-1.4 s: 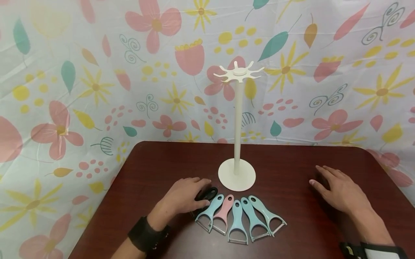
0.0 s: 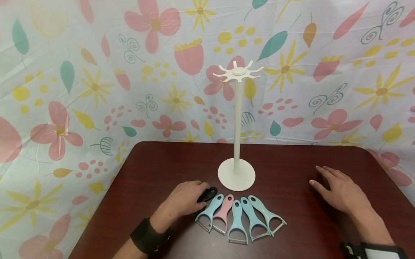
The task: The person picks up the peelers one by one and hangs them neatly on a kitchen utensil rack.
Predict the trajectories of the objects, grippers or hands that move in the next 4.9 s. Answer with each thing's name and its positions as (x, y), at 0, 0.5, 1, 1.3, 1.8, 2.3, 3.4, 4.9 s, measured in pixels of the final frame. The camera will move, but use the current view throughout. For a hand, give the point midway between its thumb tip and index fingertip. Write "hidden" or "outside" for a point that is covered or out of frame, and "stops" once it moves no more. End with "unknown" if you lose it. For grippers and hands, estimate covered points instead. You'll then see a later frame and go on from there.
black peeler: (206, 196) (204, 195) (203, 192) (204, 191) (205, 190) (206, 189) (211, 186) (215, 172)
left hand: (214, 196) (212, 196) (210, 193) (210, 192) (211, 191) (212, 190) (218, 187) (222, 175)
right hand: (319, 175) (319, 176) (318, 176) (317, 176) (311, 176) (296, 177) (262, 180) (255, 184)

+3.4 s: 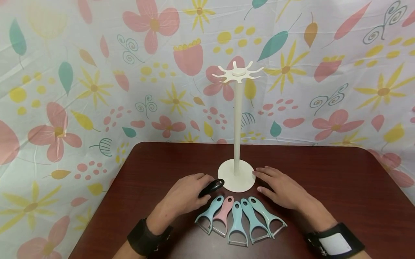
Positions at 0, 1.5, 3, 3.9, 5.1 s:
black peeler: (211, 188) (214, 174) (207, 140) (203, 112) (213, 84)
left hand: (218, 189) (221, 176) (215, 139) (209, 113) (219, 85)
right hand: (263, 181) (255, 185) unknown

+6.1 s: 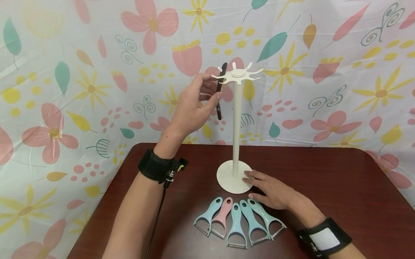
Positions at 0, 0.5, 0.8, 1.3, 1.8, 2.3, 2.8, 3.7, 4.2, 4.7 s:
left hand: (226, 88) (226, 89) (226, 91) (221, 102) (217, 118) (213, 134) (214, 153) (221, 193) (222, 201) (222, 205)

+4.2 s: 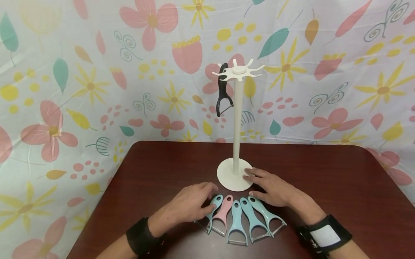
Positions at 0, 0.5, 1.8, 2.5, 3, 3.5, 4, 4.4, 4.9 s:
light blue peeler: (212, 211) (214, 207) (216, 207) (215, 206) (215, 205) (212, 198) (211, 183) (210, 172) (208, 156)
left hand: (223, 198) (223, 203) (222, 206) (220, 206) (220, 206) (218, 198) (218, 182) (218, 171) (215, 155)

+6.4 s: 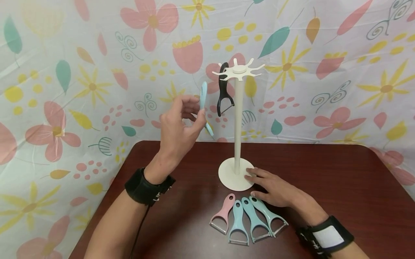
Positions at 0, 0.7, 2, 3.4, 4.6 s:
light blue peeler: (203, 104) (207, 90) (218, 90) stops
left hand: (206, 107) (210, 93) (222, 91) (221, 99) (234, 152)

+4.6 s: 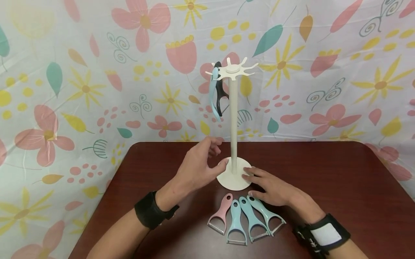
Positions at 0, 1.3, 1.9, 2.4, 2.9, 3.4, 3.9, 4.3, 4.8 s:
pink peeler: (221, 212) (225, 205) (225, 205) (224, 205) (225, 199) (225, 191) (222, 182) (214, 168) (209, 154)
left hand: (230, 152) (232, 200) (232, 204) (231, 204) (232, 199) (234, 189) (231, 180) (224, 166) (218, 152)

